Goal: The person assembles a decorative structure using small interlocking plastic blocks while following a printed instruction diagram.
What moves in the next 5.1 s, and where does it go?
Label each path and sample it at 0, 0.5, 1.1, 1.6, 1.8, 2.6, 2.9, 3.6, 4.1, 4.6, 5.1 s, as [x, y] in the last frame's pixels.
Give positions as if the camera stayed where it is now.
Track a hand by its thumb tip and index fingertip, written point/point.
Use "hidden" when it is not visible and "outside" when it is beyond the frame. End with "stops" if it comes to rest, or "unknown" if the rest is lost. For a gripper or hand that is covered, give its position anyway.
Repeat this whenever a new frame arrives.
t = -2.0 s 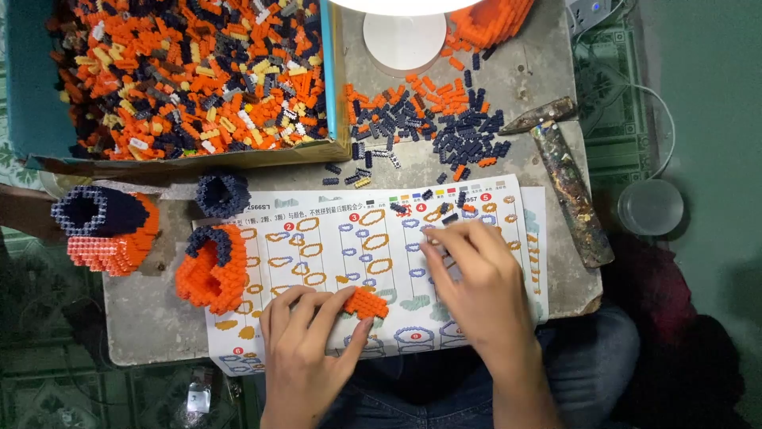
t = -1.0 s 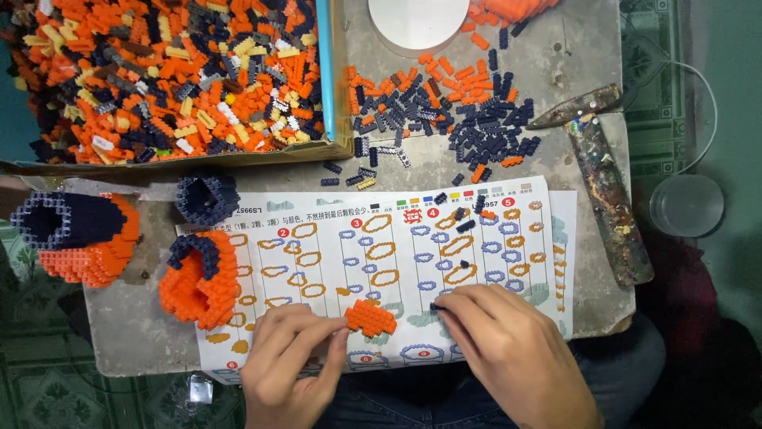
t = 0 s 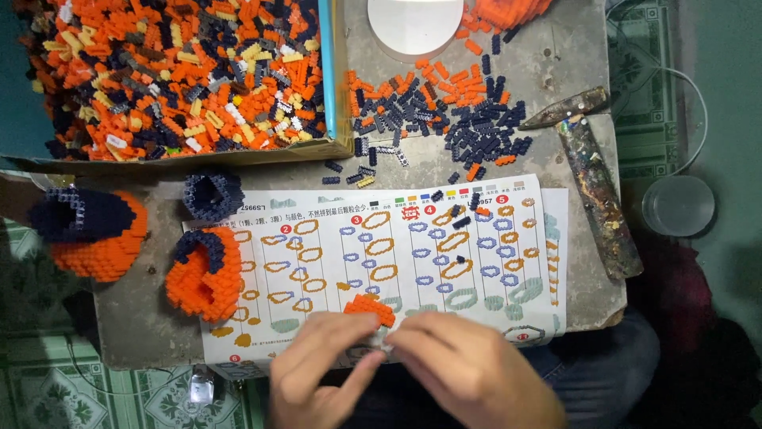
flat orange block assembly: [369, 310] [369, 310] [369, 310] [369, 310] [369, 310] [369, 310] [369, 310] [369, 310] [379, 310] [383, 358] [341, 319]
small navy block piece: [376, 299] [329, 298] [383, 285] [384, 311] [384, 312] [385, 310] [388, 307] [386, 306] [437, 272] [438, 277] [418, 283]
small navy block piece: [460, 259] [460, 259] [455, 276] [393, 314] [391, 314] [391, 311] [391, 308] [389, 308] hidden hidden hidden
left hand: [382, 356]/[375, 324] [327, 311]/[325, 295] [380, 298]/[383, 280] [390, 326]/[389, 301] [390, 325]/[388, 305] [392, 324]/[386, 303] [393, 322]/[384, 301] [390, 320]/[384, 290] [379, 337]/[359, 295] [374, 371]/[371, 354] [345, 333]/[349, 308]
right hand: [404, 365]/[392, 336] [473, 251]/[476, 214] [470, 285]/[462, 265] [410, 319]/[402, 306] [407, 318]/[398, 304] [405, 317]/[400, 300] [405, 314]/[399, 297] [398, 321]/[400, 306] [448, 291]/[457, 276] [452, 286]/[422, 260] [440, 298]/[420, 281]

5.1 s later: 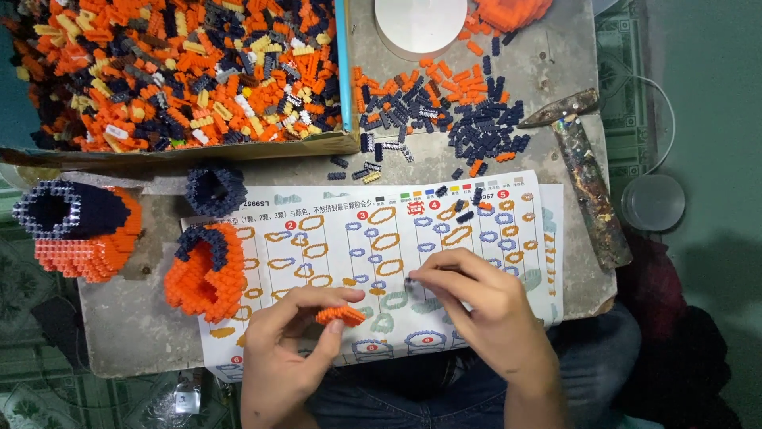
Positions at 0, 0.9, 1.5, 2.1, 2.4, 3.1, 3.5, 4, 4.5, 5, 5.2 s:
flat orange block assembly: [341, 316] [373, 309] [370, 310] [368, 309] [365, 312] [350, 300] [349, 300] [358, 294] [359, 294] [360, 299] [358, 302]
small navy block piece: [411, 280] [389, 285] [389, 284] [388, 284] [385, 286] [359, 264] [357, 259] [357, 272] [354, 280] [356, 280] [359, 278]
left hand: [340, 332]/[344, 307] [382, 318]/[377, 287] [382, 320]/[375, 289] [382, 319]/[375, 287] [378, 317]/[375, 292] [355, 288]/[346, 262] [350, 292]/[345, 268] [356, 297]/[348, 290] [355, 305]/[344, 309] [360, 292]/[347, 274] [364, 289]/[353, 274]
right hand: [432, 294]/[413, 278] [398, 298]/[387, 281] [398, 297]/[391, 279] [393, 297]/[387, 284] [391, 301]/[387, 282] [387, 285]/[382, 265] [384, 298]/[355, 262] [447, 252]/[438, 229] [469, 235]/[461, 219] [475, 227]/[478, 212] [488, 220]/[486, 202]

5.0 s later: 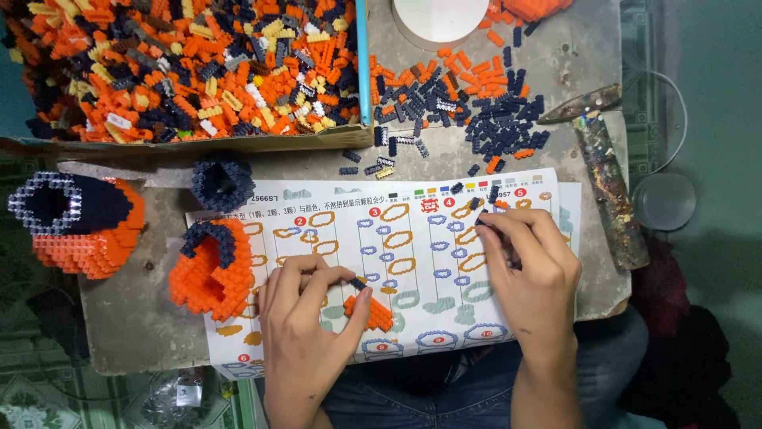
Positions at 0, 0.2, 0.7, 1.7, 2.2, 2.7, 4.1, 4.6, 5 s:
small navy block piece: [358, 285] [363, 283] [371, 281] [365, 278] [367, 278] [373, 281] [378, 293] [383, 295] [378, 291]
small navy block piece: hidden hidden hidden hidden [485, 128] hidden hidden [396, 288] [378, 285]
left hand: [362, 297]/[349, 279] [368, 295]/[356, 280] [376, 296]/[367, 276] [370, 293]/[361, 272] [370, 292]/[361, 272] [376, 298]/[367, 275] [372, 309]/[371, 289] stops
right hand: [483, 232]/[487, 216] [497, 225]/[496, 207] [524, 166]/[520, 139] [503, 135]/[501, 123] [497, 138]/[494, 126] [463, 232]/[460, 218] [434, 304]/[428, 287] [406, 310]/[403, 294] [390, 304]/[388, 290]

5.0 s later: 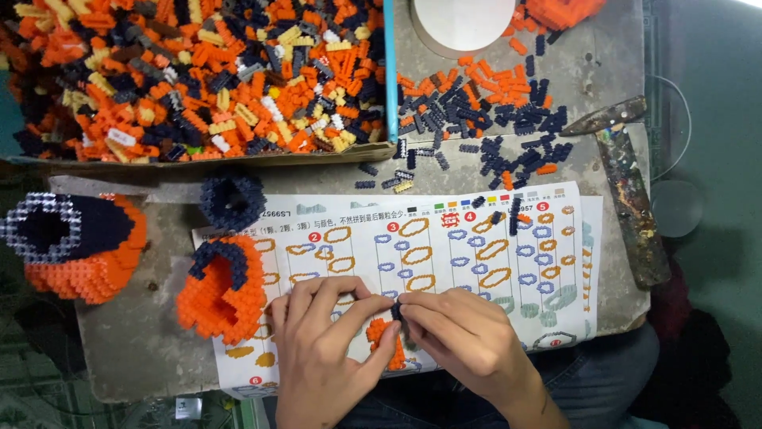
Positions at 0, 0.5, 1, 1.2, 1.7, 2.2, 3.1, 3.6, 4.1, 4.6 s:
flat orange block assembly: [386, 342] [383, 348] [383, 350] [381, 354] [371, 358] [372, 349] [377, 353] [376, 352] [377, 354] [360, 353]
small navy block piece: [469, 148] [469, 148] [469, 148] [469, 148] [449, 154] [430, 209] [399, 301] [399, 303] [400, 303] hidden
left hand: [392, 329]/[389, 306] [392, 331]/[389, 306] [389, 331]/[389, 304] [390, 332]/[389, 305] [387, 330]/[387, 309] [385, 331]/[388, 310] [391, 332]/[390, 311] [390, 331]/[389, 312] [391, 332]/[390, 312] [375, 329]/[381, 303]
right hand: [409, 326]/[408, 313] [408, 327]/[406, 314] [410, 335]/[400, 310] [409, 333]/[398, 314] [448, 175]/[456, 162] [442, 304]/[432, 285] [415, 325]/[408, 306] [416, 325]/[403, 306] [420, 329]/[404, 304] [440, 321]/[431, 304]

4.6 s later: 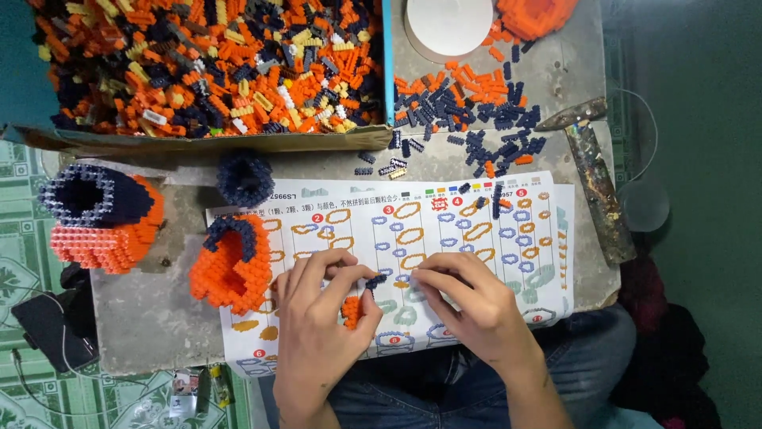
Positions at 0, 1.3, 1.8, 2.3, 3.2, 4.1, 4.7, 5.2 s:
flat orange block assembly: [352, 312] [355, 308] [380, 322] stops
left hand: [366, 301]/[371, 276] [366, 297]/[372, 284] [370, 295]/[373, 286] [373, 299]/[373, 291] [377, 299]/[378, 295] [376, 301]/[380, 292] stops
right hand: [425, 292]/[417, 275] [428, 286]/[420, 271] [487, 179]/[476, 162] [443, 247]/[438, 225] [393, 290]/[389, 275] [391, 295]/[385, 276] [390, 298]/[383, 278] [395, 292]/[391, 277]

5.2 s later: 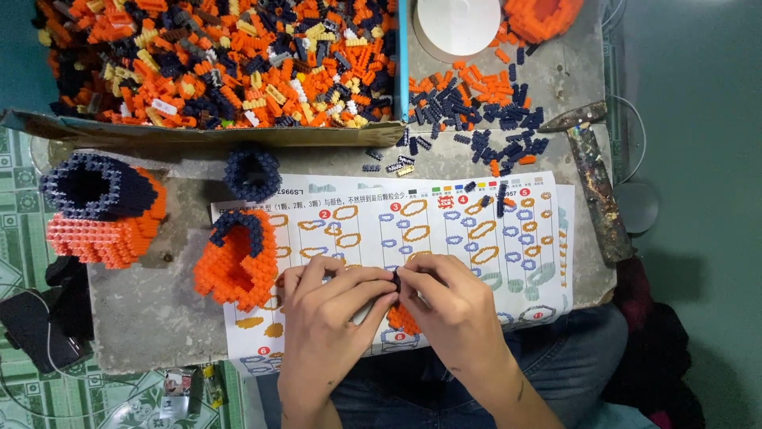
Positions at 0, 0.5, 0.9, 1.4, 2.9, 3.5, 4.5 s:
small navy block piece: [395, 279] [398, 286] [386, 273] [384, 289] [419, 292] [375, 261] [379, 254]
left hand: [393, 299]/[394, 287] [393, 298]/[390, 275] [392, 296]/[391, 289] [402, 305]/[390, 275] [398, 303]/[397, 280] [369, 279]/[368, 257] [373, 277]/[376, 256]
right hand: [406, 291]/[404, 276] [413, 283]/[406, 254] [427, 289]/[421, 267] [441, 294]/[443, 271] [425, 292]/[426, 276] [445, 276]/[444, 262] [445, 281]/[439, 262]

